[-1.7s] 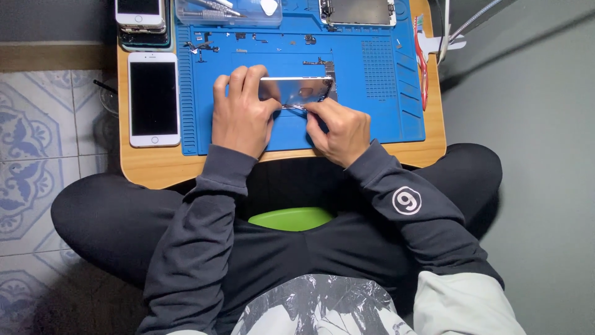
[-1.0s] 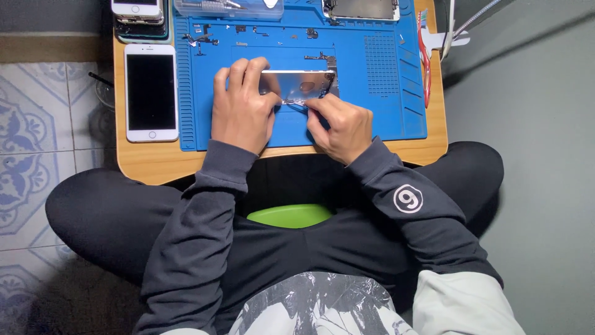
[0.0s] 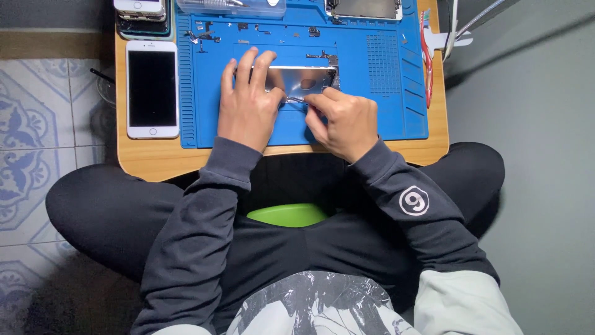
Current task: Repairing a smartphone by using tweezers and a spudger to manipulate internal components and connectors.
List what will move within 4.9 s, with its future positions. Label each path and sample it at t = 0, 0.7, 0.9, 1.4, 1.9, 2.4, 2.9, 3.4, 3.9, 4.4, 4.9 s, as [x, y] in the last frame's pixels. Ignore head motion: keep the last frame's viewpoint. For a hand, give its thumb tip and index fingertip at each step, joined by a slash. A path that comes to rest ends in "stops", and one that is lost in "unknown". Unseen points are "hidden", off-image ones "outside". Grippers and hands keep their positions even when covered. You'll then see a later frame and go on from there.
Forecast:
curved metal tweezers: [304, 100] [339, 88] [355, 94] [328, 112] [396, 66] [346, 3] [326, 6] [324, 8] [334, 2] [369, 94] [348, 113]
right hand: [313, 106]/[308, 100] [342, 95]/[338, 76] [362, 120]/[348, 81] [317, 123]/[315, 115] [373, 71]/[372, 65] [331, 5]/[329, 3] [315, 7]/[315, 9] [314, 9]/[315, 10] [320, 3]/[318, 3] [346, 93]/[342, 91] [336, 118]/[333, 110]

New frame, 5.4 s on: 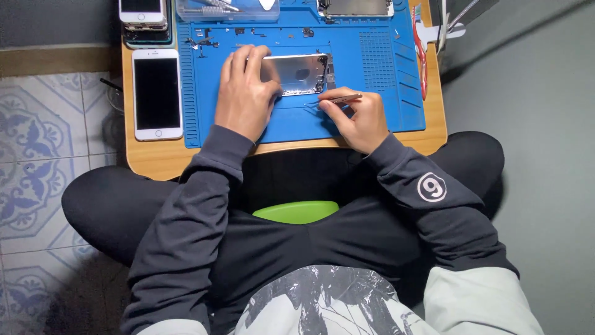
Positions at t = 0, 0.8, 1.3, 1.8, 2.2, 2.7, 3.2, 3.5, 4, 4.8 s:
curved metal tweezers: [334, 100] [316, 111] [319, 111] [321, 111] [323, 106] [334, 99] stops
right hand: [322, 104]/[320, 98] [311, 114]/[304, 102] [311, 111]/[307, 102] [312, 111]/[307, 101] [314, 108]/[310, 99] [325, 99]/[324, 98] stops

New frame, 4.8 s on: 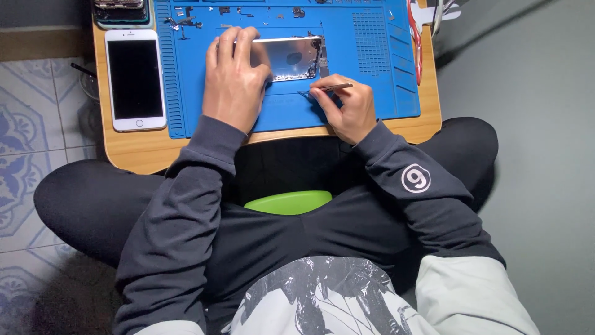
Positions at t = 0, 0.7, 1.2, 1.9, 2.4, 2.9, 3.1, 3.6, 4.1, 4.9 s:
curved metal tweezers: [325, 88] [325, 87] [310, 81] [301, 87] stops
right hand: [314, 91]/[313, 87] [313, 90]/[311, 86] [298, 84]/[297, 78] [291, 89]/[291, 83] stops

